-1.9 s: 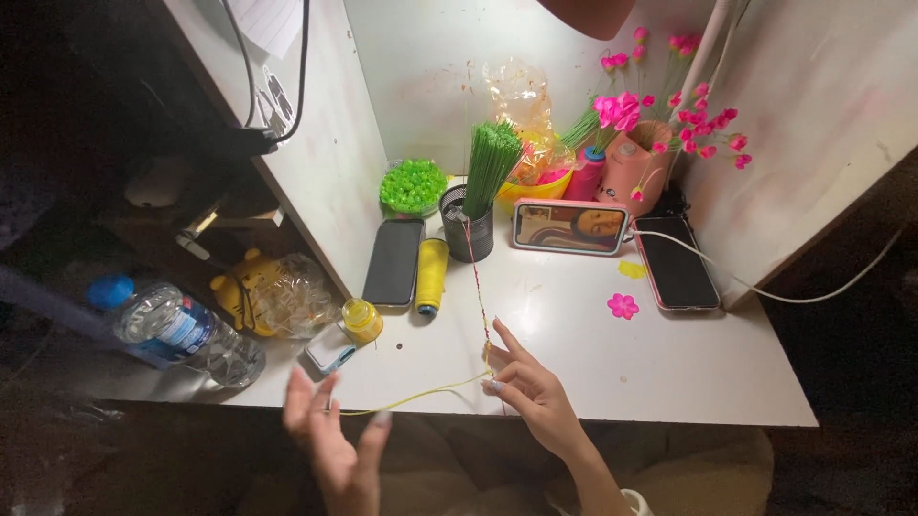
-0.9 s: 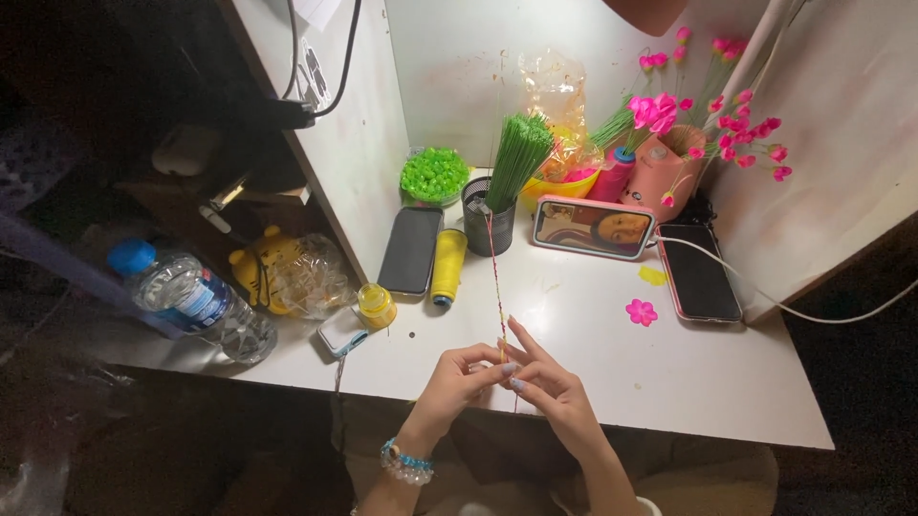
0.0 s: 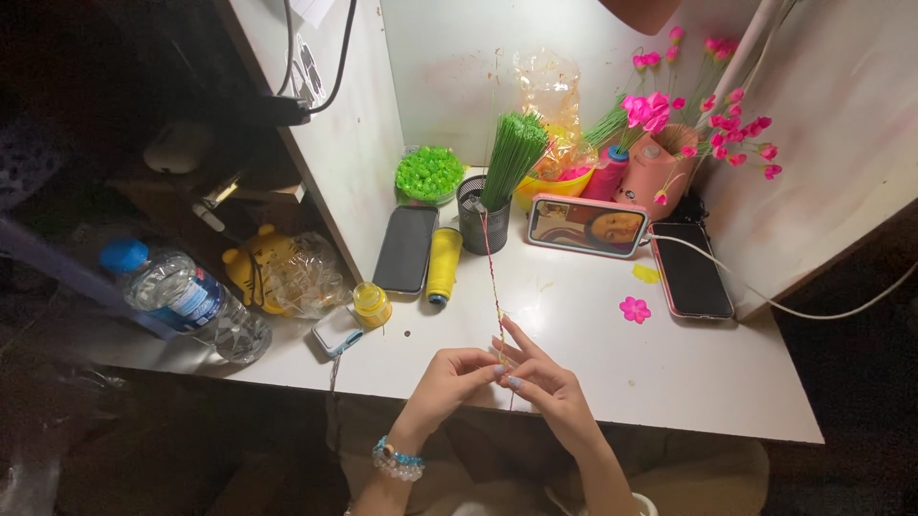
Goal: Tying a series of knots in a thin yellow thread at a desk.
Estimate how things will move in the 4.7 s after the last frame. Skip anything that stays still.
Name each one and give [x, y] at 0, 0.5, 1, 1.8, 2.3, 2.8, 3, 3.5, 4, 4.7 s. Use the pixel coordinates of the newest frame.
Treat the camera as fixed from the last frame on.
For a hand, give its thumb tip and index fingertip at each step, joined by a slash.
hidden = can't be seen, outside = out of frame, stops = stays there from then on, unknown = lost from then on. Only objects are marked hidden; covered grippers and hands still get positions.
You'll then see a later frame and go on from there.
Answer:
thin yellow thread: [501, 365] [508, 352] [506, 344] [505, 344] [504, 349] [504, 344] [503, 347] [501, 346] [498, 345] [488, 352]
left hand: [503, 367]/[512, 371] [509, 353]/[514, 363] [508, 349]/[511, 343] [513, 354]/[518, 359] [508, 360]/[516, 353] [505, 351]/[510, 353] [503, 355]/[509, 354] [498, 348]/[507, 345] [493, 339]/[506, 338] [490, 332]/[501, 331]

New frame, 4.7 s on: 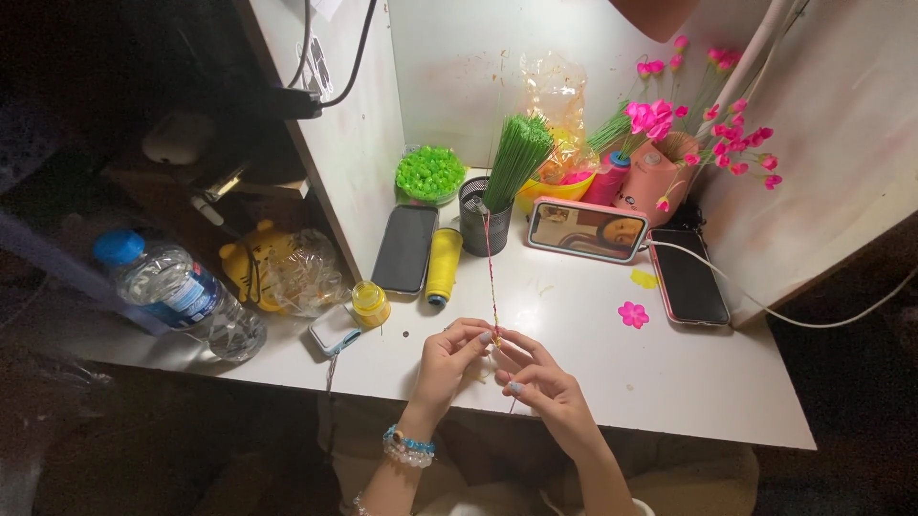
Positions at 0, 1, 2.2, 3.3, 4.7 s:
thin yellow thread: [486, 355] [492, 361] [487, 369] [521, 355] [410, 391]
left hand: [488, 336]/[498, 334] [485, 343]/[497, 337] [472, 352]/[481, 358] [523, 367]/[515, 338] [289, 400]/[247, 386]
right hand: [510, 383]/[503, 396] [506, 385]/[497, 395] [509, 381]/[494, 383] [508, 382]/[493, 374] [503, 378]/[500, 387]

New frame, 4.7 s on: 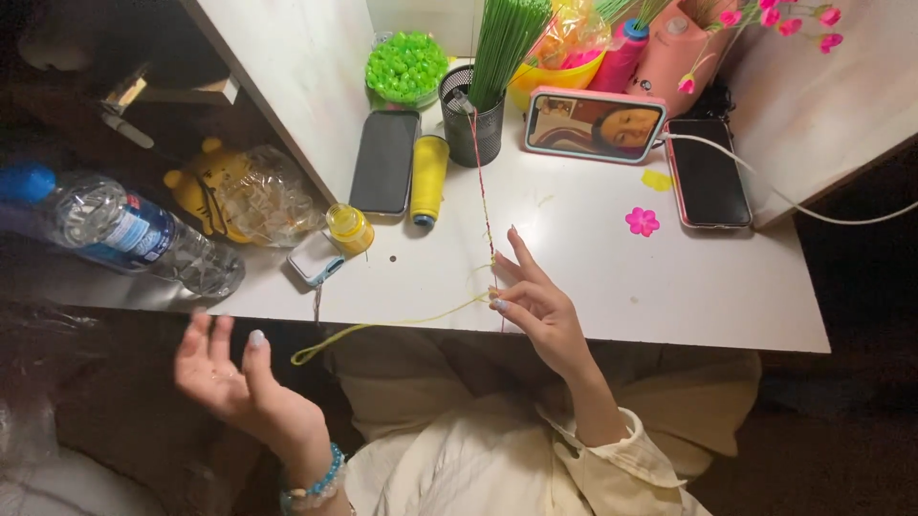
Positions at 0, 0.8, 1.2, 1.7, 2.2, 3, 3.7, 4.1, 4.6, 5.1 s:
thin yellow thread: [394, 324] [488, 302] [473, 293] [460, 298] [471, 308] [486, 281] [487, 275] [482, 270] [479, 272] [471, 290]
left hand: [261, 344]/[211, 332] [483, 313]/[484, 299] [454, 288]/[465, 296] [431, 303]/[443, 312] [458, 319]/[455, 298] [504, 295]/[484, 247] [484, 282]/[466, 240] [462, 263]/[455, 235] [452, 266]/[443, 242] [452, 299]/[449, 279]

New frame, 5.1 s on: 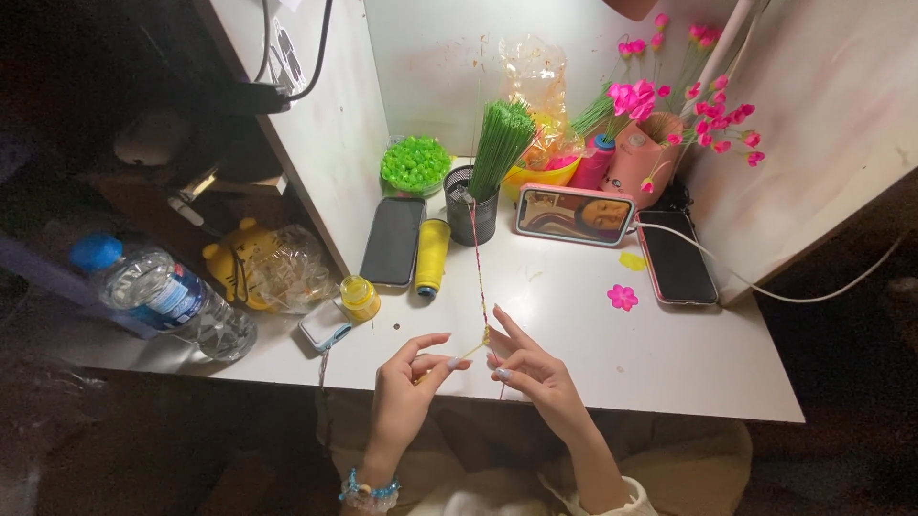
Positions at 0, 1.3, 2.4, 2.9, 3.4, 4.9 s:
thin yellow thread: [470, 351] [458, 337] [461, 347] [488, 323] [485, 318] [485, 354]
left hand: [453, 360]/[451, 341] [431, 333]/[428, 315] [443, 349]/[440, 332] [492, 325]/[497, 330] [497, 330]/[498, 333] [481, 360]/[493, 362]

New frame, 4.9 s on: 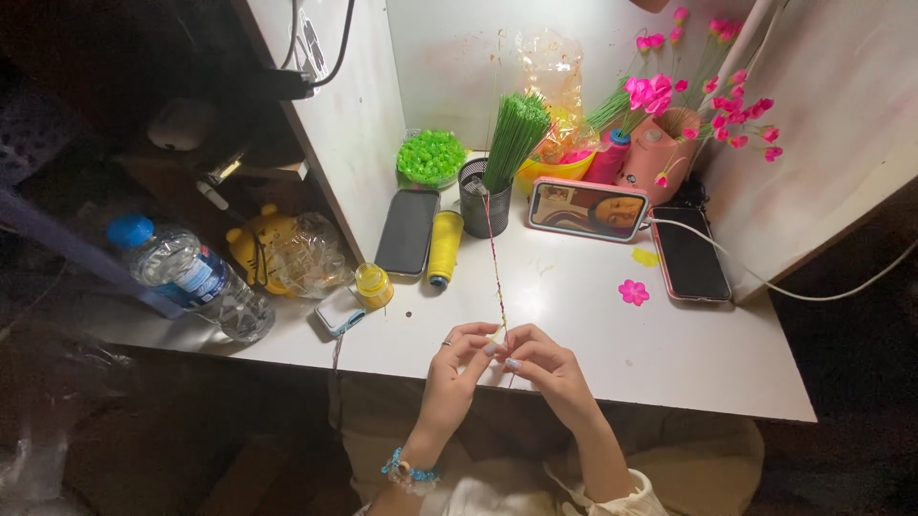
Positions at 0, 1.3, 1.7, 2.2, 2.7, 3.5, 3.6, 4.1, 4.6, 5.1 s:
thin yellow thread: [496, 341] [505, 344] [516, 330] [520, 329] [501, 329] [461, 369] [467, 365] [491, 353] [473, 337] [459, 328]
left hand: [492, 346]/[503, 349] [480, 356]/[502, 349] [526, 342]/[516, 311] [522, 335]/[518, 309] [496, 341]/[497, 332] [364, 401]/[318, 393] [435, 394]/[424, 374] [482, 359]/[488, 358] [450, 327]/[455, 335] [429, 319]/[436, 326]
right hand: [510, 362]/[505, 371] [511, 356]/[509, 366] [509, 360]/[497, 345] [507, 362]/[501, 365] [505, 361]/[496, 359] [503, 361]/[496, 364] [503, 362]/[495, 365] [503, 361]/[491, 364] [503, 361]/[494, 370] [505, 364]/[496, 372]

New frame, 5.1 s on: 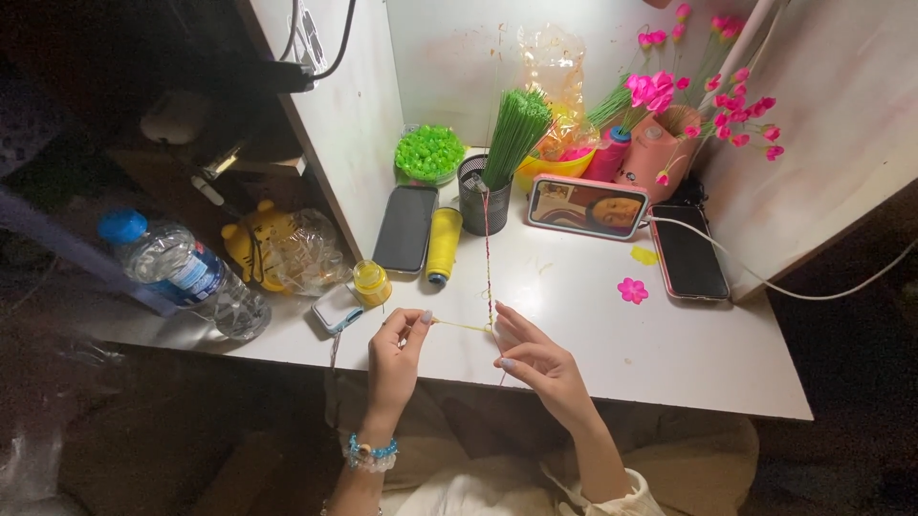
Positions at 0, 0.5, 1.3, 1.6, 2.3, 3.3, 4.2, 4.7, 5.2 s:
thin yellow thread: [456, 325] [453, 318] [473, 336] [477, 338] [494, 324] [490, 324] [493, 327] stops
left hand: [426, 316]/[432, 323] [414, 309]/[419, 314] [495, 325]/[496, 310] [505, 327]/[503, 324] [490, 328]/[490, 330] [489, 322]/[487, 323] [482, 329]/[486, 314] [497, 320]/[496, 299] [501, 324]/[501, 299]
right hand: [503, 361]/[494, 370] [503, 361]/[494, 368] [502, 365]/[494, 368] [503, 364]/[495, 367] [504, 364]/[494, 368] [502, 365]/[494, 371] [502, 364]/[493, 370] [506, 361]/[499, 363] [538, 340]/[526, 339]

